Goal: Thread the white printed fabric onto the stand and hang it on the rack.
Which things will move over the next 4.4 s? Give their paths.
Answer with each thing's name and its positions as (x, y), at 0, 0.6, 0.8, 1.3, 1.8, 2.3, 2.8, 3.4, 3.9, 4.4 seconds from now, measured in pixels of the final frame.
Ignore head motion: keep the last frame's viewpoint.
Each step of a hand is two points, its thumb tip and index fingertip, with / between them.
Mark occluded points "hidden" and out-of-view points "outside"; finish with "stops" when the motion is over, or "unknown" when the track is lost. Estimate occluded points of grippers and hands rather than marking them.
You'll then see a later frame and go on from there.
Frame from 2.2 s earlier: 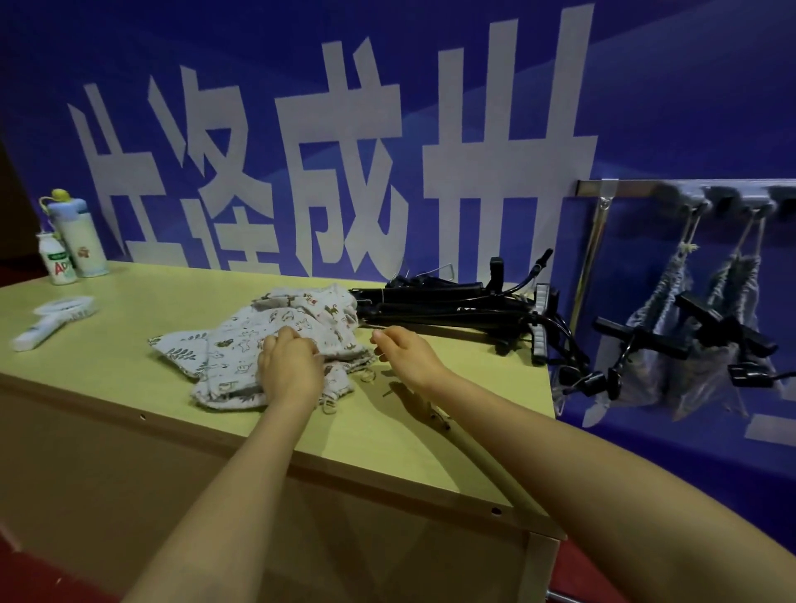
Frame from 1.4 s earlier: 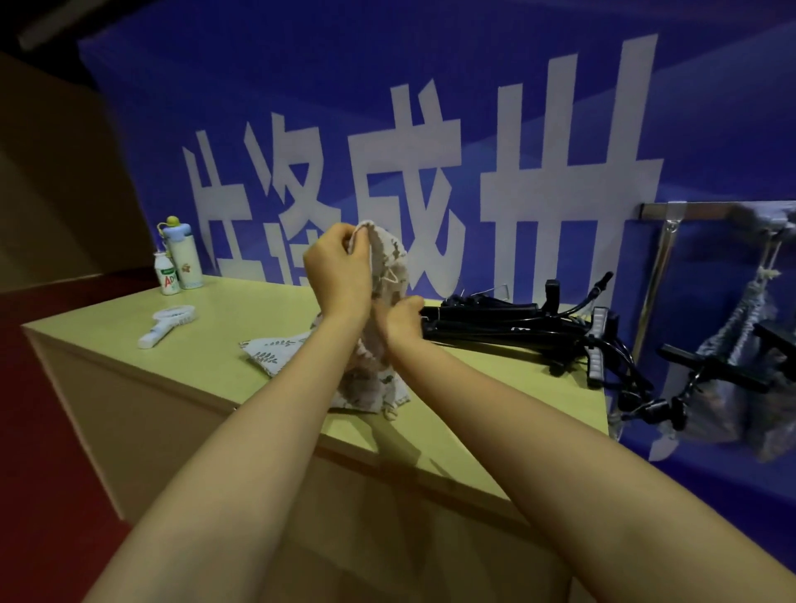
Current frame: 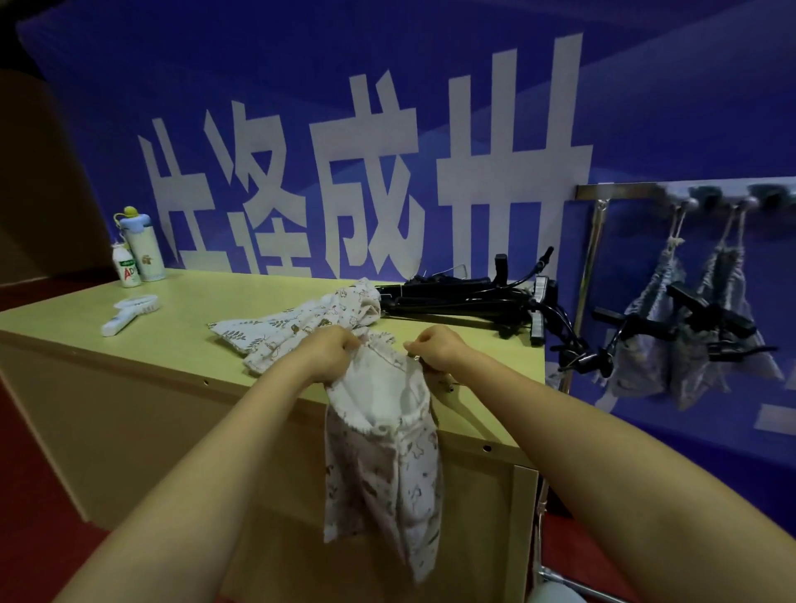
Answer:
white printed drawstring bag: (383, 448) (376, 449) (377, 446) (384, 448) (630, 489) (601, 402) (549, 416) (545, 408) (553, 408) (559, 396)
black T-shaped handlebar stand: (463, 301) (463, 301) (463, 301) (463, 301) (463, 301) (463, 301) (463, 299) (457, 299) (510, 262) (635, 260)
small metal bolt: (408, 339) (405, 313) (405, 305) hidden hidden hidden hidden hidden hidden hidden
left hand: (334, 353)/(356, 348) (355, 362)/(382, 347) (354, 356)/(379, 346) (384, 339)/(413, 327) (585, 340)/(623, 321) (536, 340)/(568, 300) (512, 346)/(537, 315) (509, 350)/(538, 325) (514, 339)/(539, 309) (533, 315)/(545, 284)
right hand: (403, 342)/(411, 359) (422, 351)/(419, 352) (413, 309)/(410, 312) (400, 384)/(399, 381) (614, 374)/(597, 350) (608, 370)/(602, 374) (514, 298)/(511, 288) (503, 306)/(512, 298) (558, 277)/(571, 268) (711, 310)/(717, 297)

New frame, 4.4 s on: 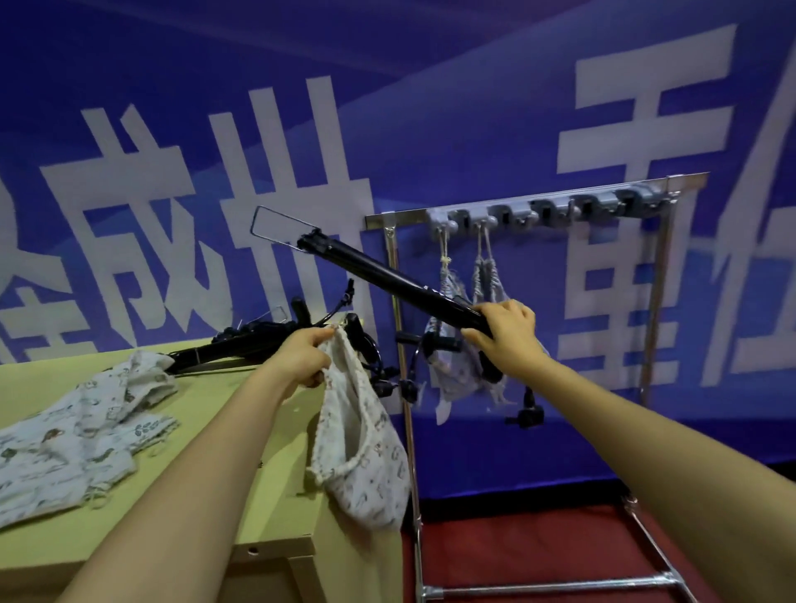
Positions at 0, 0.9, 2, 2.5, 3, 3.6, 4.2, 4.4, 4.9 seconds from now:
white printed drawstring bag: (358, 441) (403, 411) (410, 463) (456, 481) (467, 490) (463, 449) (520, 454) (538, 452) (521, 460)
black T-shaped handlebar stand: (404, 288) (487, 353) (495, 387) (462, 392) (437, 370) (431, 384) (493, 391) (514, 383) (511, 388)
left hand: (318, 364)/(331, 326) (369, 349)/(378, 315) (433, 375)/(443, 343) (443, 377)/(463, 349) (443, 375)/(438, 358) (437, 383)/(431, 371) (502, 377)/(485, 355) (526, 375)/(490, 330) (520, 372)/(494, 329)
right hand: (464, 326)/(470, 311) (547, 387)/(551, 372) (553, 372)/(536, 364) (472, 374)/(461, 376) (462, 366)/(444, 357) (486, 340)/(486, 358) (532, 329)/(544, 353) (526, 326)/(517, 348) (528, 330)/(516, 339)

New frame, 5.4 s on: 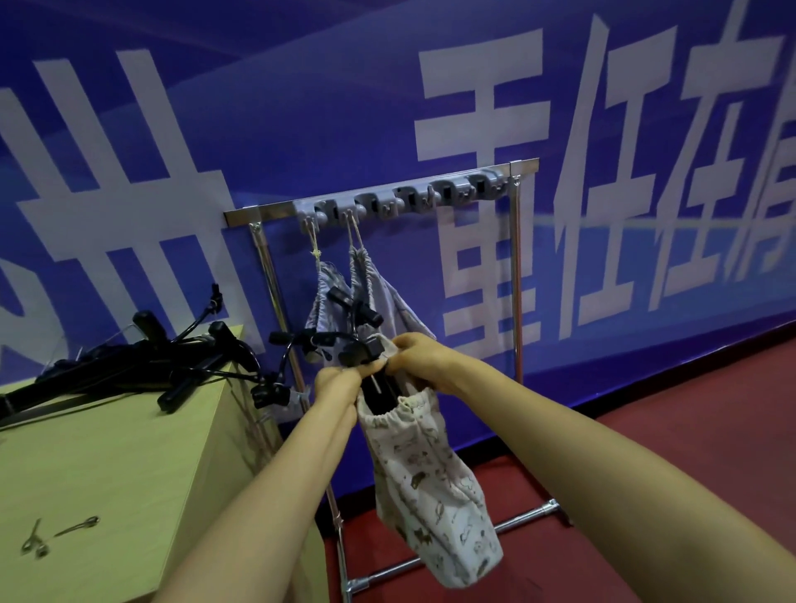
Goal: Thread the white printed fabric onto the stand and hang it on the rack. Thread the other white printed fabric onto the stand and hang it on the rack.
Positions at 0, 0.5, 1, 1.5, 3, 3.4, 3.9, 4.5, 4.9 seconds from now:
white printed drawstring bag: (429, 485) (406, 423) (399, 423) (409, 452) (409, 308) (408, 307) (404, 325) (398, 287) (398, 287)
black T-shaped handlebar stand: (376, 385) (365, 336) (357, 338) (359, 362) (377, 259) (372, 265) (363, 290) (381, 314) (381, 314)
left hand: (385, 365)/(371, 372) (378, 337)/(365, 347) (367, 341)/(353, 350) (381, 368)/(357, 376) (381, 264)/(371, 263) (376, 273)/(368, 273) (372, 298)/(365, 292) (214, 372)/(224, 364) outside
right hand: (386, 371)/(381, 362) (435, 385)/(459, 380) (451, 386)/(461, 383) (443, 340)/(435, 337) (406, 202)/(391, 194) (408, 207)/(394, 200) (389, 219)/(386, 208) (164, 283)/(175, 285) outside

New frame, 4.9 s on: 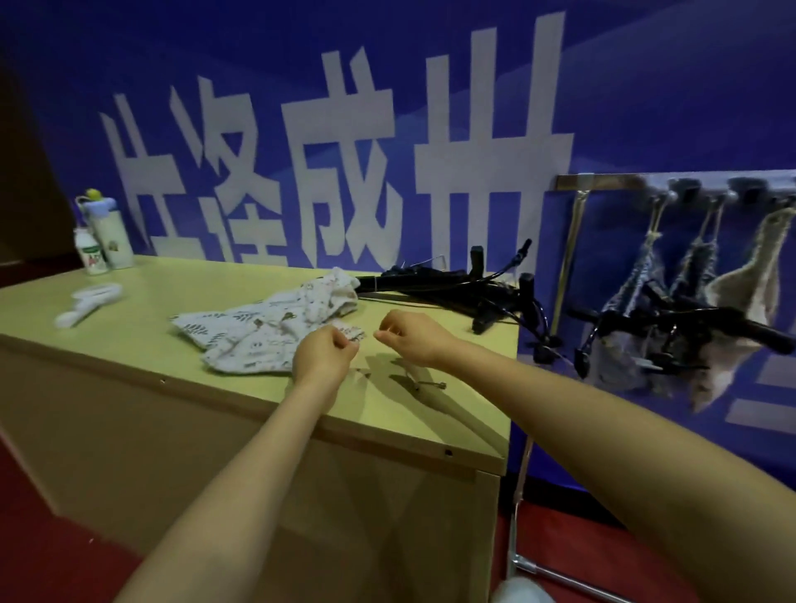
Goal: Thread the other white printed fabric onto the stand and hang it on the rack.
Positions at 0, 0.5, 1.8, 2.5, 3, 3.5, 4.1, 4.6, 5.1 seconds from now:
white printed drawstring bag: (280, 329) (286, 322) (612, 310) (638, 457) (611, 470) (590, 468) (572, 506) stops
left hand: (354, 338)/(348, 347) (290, 336)/(289, 345) (607, 236)/(589, 263) (564, 431)/(598, 447) (569, 403)/(562, 408) (520, 399)/(559, 411) (511, 396)/(530, 390) (514, 398)/(525, 404) (511, 398)/(528, 402)
right hand: (371, 332)/(380, 330) (342, 332)/(352, 332) (618, 250)/(598, 264) (666, 407)/(695, 419) (633, 418)/(671, 428) (592, 371)/(627, 393) (451, 368)/(450, 366) (443, 381)/(440, 372) (429, 381)/(434, 363)

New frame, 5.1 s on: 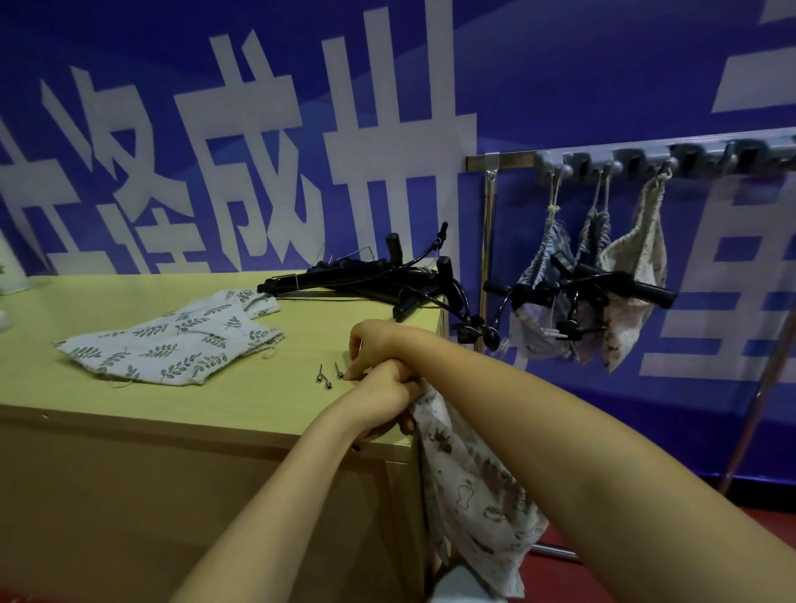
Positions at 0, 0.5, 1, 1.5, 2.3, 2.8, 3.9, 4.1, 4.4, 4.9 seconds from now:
white printed drawstring bag: (479, 485) (478, 495) (485, 477) (514, 429) (453, 424) (446, 379) (452, 368) (465, 383) (504, 410) (524, 448)
black T-shaped handlebar stand: (333, 276) (333, 276) (333, 276) (333, 276) (333, 276) (340, 272) (348, 217) (384, 204) (509, 189) (549, 264)
small metal bolt: (338, 372) (328, 374) (388, 312) hidden hidden hidden hidden hidden hidden hidden
left hand: (421, 383)/(437, 384) (418, 383)/(433, 387) (424, 385)/(444, 374) (458, 353)/(480, 322) (398, 349)/(417, 315) (387, 311)/(404, 282) (390, 303)/(408, 274) (412, 305)/(428, 276) (471, 320)/(490, 293) (462, 353)/(481, 336)
right hand: (345, 377)/(353, 357) (333, 373)/(338, 365) (392, 317)/(394, 323) (510, 379)/(518, 389) (433, 286)/(442, 287) (387, 262)/(403, 238) (405, 222)/(413, 214) (447, 217)/(455, 210) (578, 218)/(585, 215) (612, 192)/(607, 188)

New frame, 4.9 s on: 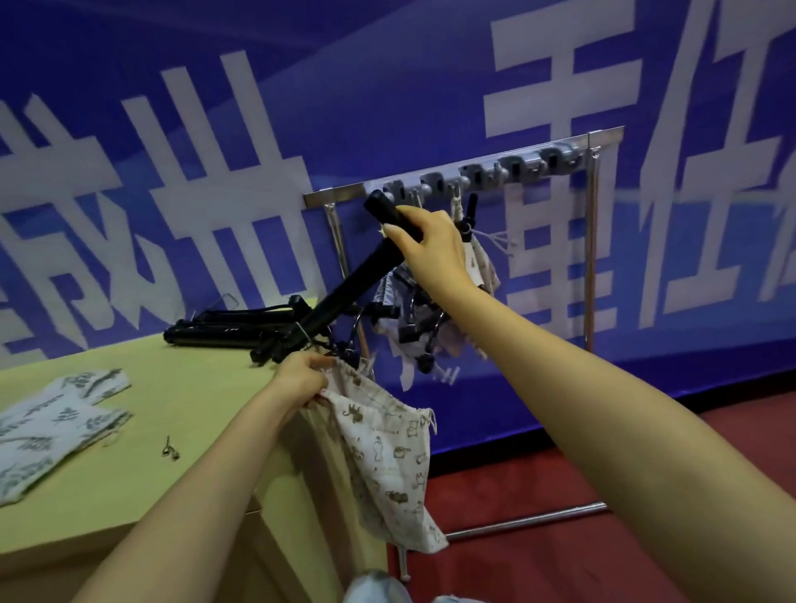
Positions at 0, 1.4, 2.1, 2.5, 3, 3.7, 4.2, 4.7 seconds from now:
white printed drawstring bag: (386, 454) (370, 454) (381, 422) (375, 444) (394, 433) (399, 438) (426, 448) (540, 365)
black T-shaped handlebar stand: (346, 292) (384, 296) (367, 343) (359, 349) (361, 332) (378, 342) (409, 341) (485, 248)
left hand: (313, 383)/(333, 361) (325, 384)/(334, 362) (330, 343)/(342, 317) (343, 351)/(346, 334) (353, 330)/(353, 329) (369, 338)/(365, 333) (398, 338)/(396, 337) (489, 257)/(487, 262)
right hand: (387, 222)/(389, 217) (383, 197)/(406, 201) (330, 322)/(355, 305) (312, 329)/(331, 309) (446, 305)/(435, 322) (416, 359)/(414, 366) (465, 322)/(454, 320) (527, 212)/(534, 216)

